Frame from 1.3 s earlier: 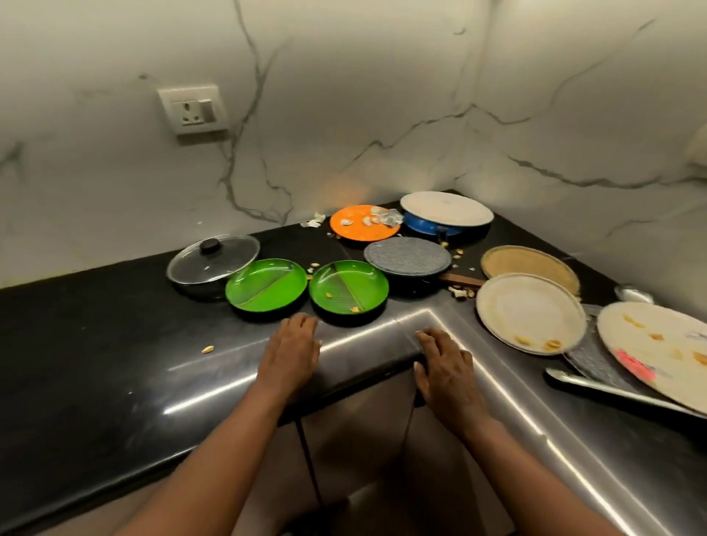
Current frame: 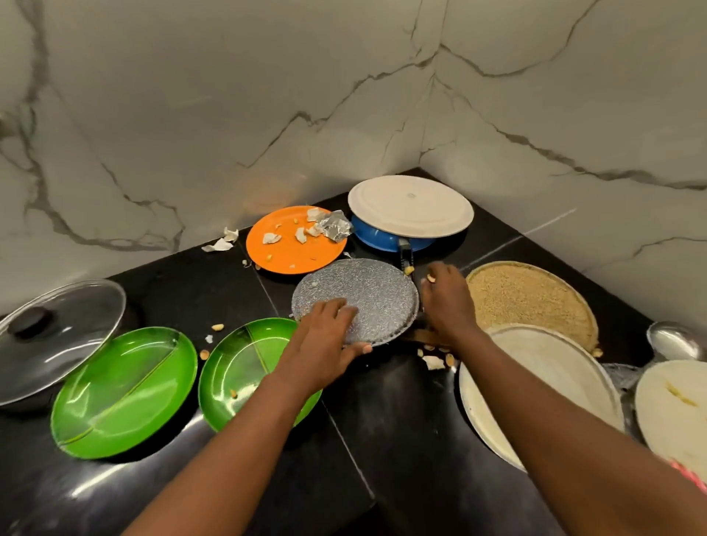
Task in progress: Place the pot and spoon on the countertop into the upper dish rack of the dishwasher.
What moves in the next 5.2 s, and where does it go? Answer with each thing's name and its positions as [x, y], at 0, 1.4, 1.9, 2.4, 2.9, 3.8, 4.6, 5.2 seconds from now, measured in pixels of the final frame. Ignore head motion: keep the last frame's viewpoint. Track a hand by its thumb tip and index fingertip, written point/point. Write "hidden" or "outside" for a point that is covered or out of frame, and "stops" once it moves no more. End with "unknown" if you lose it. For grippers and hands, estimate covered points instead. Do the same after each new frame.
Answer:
blue frying pan: [393, 236] [453, 317] [504, 328] [577, 321] [519, 260] outside hidden hidden
plain white plate: [410, 206] [458, 269] [487, 276] [493, 272] [449, 237] stops
left hand: [369, 344]/[355, 305] [373, 403]/[377, 353] [371, 406]/[374, 358] [392, 375]/[397, 331] [425, 365]/[420, 318] outside unknown
right hand: [425, 279]/[428, 271] [495, 343]/[511, 329] [580, 351]/[598, 338] [668, 332]/[696, 327] [572, 238]/[591, 228] outside unknown

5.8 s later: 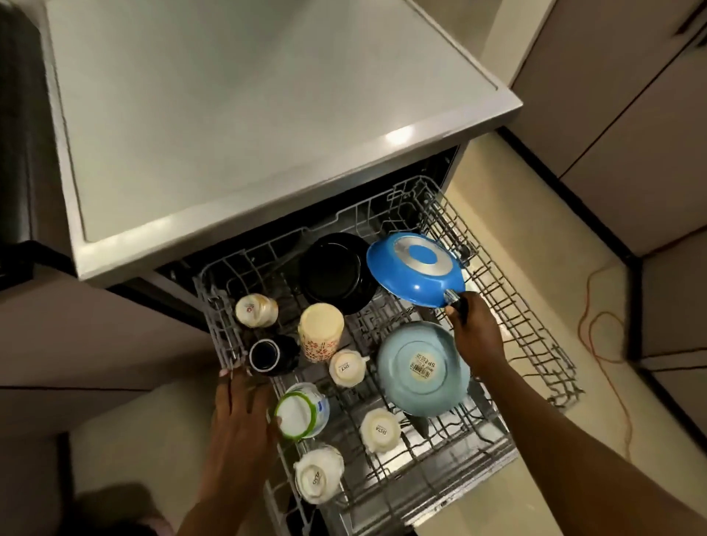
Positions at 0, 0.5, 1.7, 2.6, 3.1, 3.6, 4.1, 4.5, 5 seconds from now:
left hand: [266, 427]/[263, 391] [281, 429]/[267, 390] outside/[129, 532] outside outside outside outside outside outside
right hand: [451, 306]/[457, 299] [461, 325]/[461, 313] [433, 464]/[411, 424] outside outside outside outside outside outside

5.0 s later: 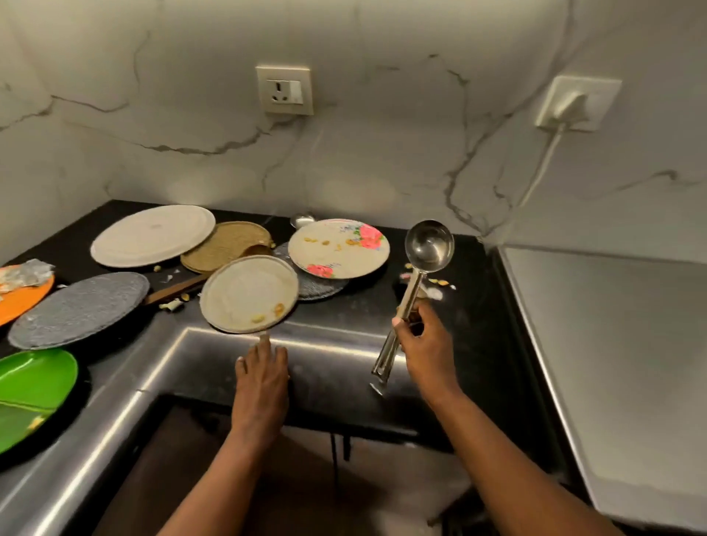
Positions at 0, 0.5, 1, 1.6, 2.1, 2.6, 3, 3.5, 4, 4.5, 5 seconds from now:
long steel ladle: [410, 298] outside outside hidden hidden outside outside outside outside outside outside
left hand: [270, 406]/[275, 368] [448, 531]/[455, 494] outside outside outside outside outside outside outside outside outside
right hand: [395, 320]/[398, 315] outside outside unknown

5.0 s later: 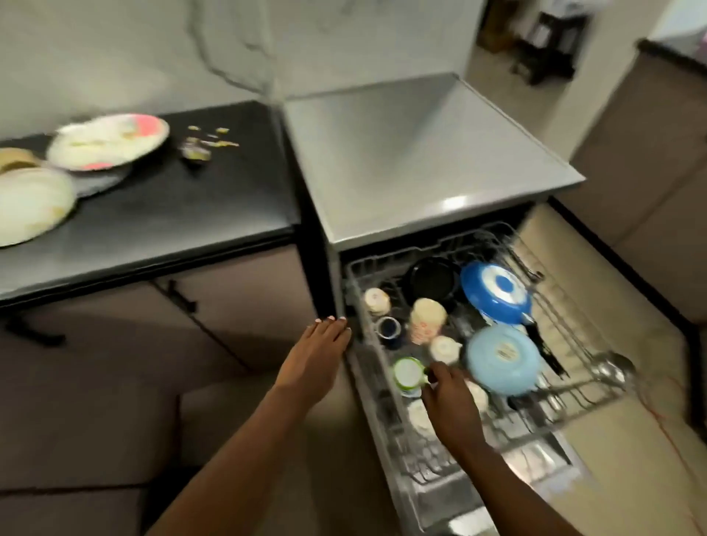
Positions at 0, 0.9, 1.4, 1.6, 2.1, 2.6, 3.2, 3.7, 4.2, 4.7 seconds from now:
wooden spoon: hidden outside outside outside outside outside outside [139, 146] [293, 343] [526, 449]
left hand: [330, 365]/[348, 335] outside outside outside outside outside outside [59, 274]/[60, 247] [193, 366]/[199, 339] [383, 460]/[390, 431]
right hand: [428, 395]/[426, 381] [120, 223]/[112, 215] [58, 188]/[51, 180] [32, 170]/[22, 165] [5, 166]/[3, 160] outside [19, 33]/[19, 16] [156, 92]/[162, 85] [318, 290]/[324, 283] [577, 432]/[586, 416]

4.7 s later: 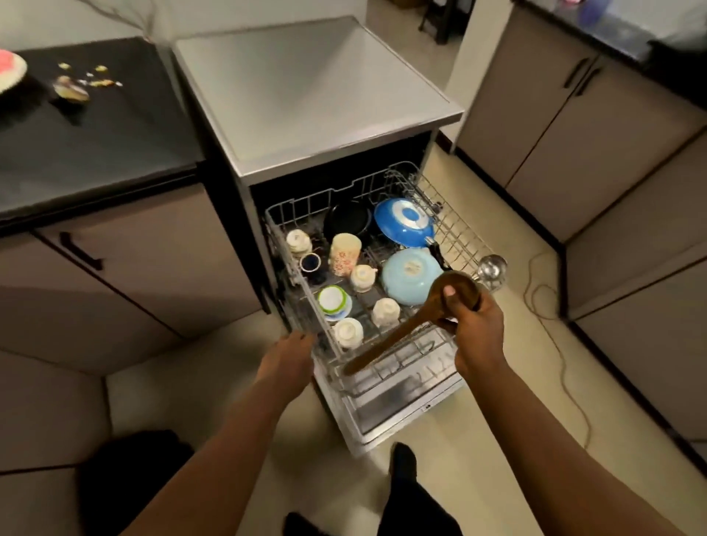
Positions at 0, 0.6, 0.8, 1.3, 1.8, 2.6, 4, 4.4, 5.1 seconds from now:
wooden spoon: [418, 319] [548, 206] [543, 201] [501, 219] [465, 257] stops
left hand: [308, 355]/[313, 334] [440, 338]/[430, 322] [444, 341]/[432, 322] [439, 333]/[429, 324] [438, 331]/[430, 326] [293, 321]/[292, 315] outside outside outside
right hand: [447, 291]/[454, 280] [591, 182]/[600, 175] [579, 174]/[587, 164] [522, 194]/[523, 187] [492, 251]/[482, 246] [363, 274]/[352, 268] outside outside outside

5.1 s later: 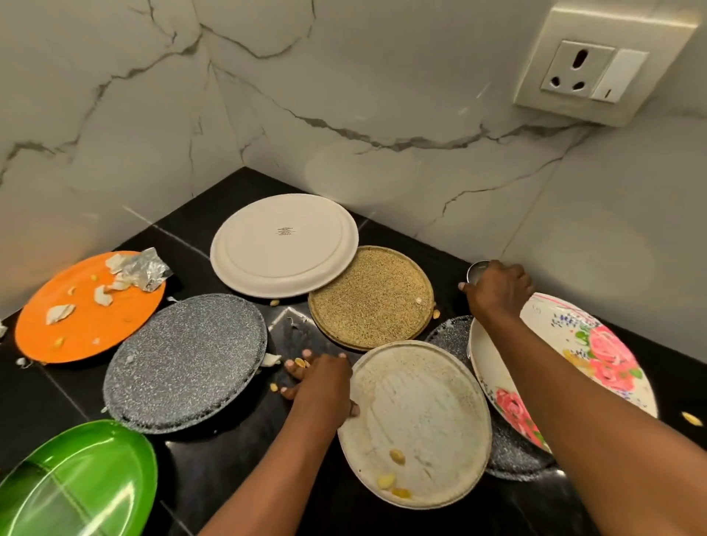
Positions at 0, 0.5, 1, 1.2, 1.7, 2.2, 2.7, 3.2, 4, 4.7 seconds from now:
short steel ladle: [479, 276] [460, 297] [485, 275] [498, 325] outside hidden hidden hidden hidden hidden
left hand: [352, 409]/[341, 354] [355, 406]/[344, 349] [360, 408]/[342, 375] [375, 399]/[346, 366] [336, 514]/[356, 480] outside outside unknown
right hand: [468, 282]/[496, 273] [487, 270]/[478, 258] [512, 290]/[524, 276] [537, 335]/[549, 324] outside unknown

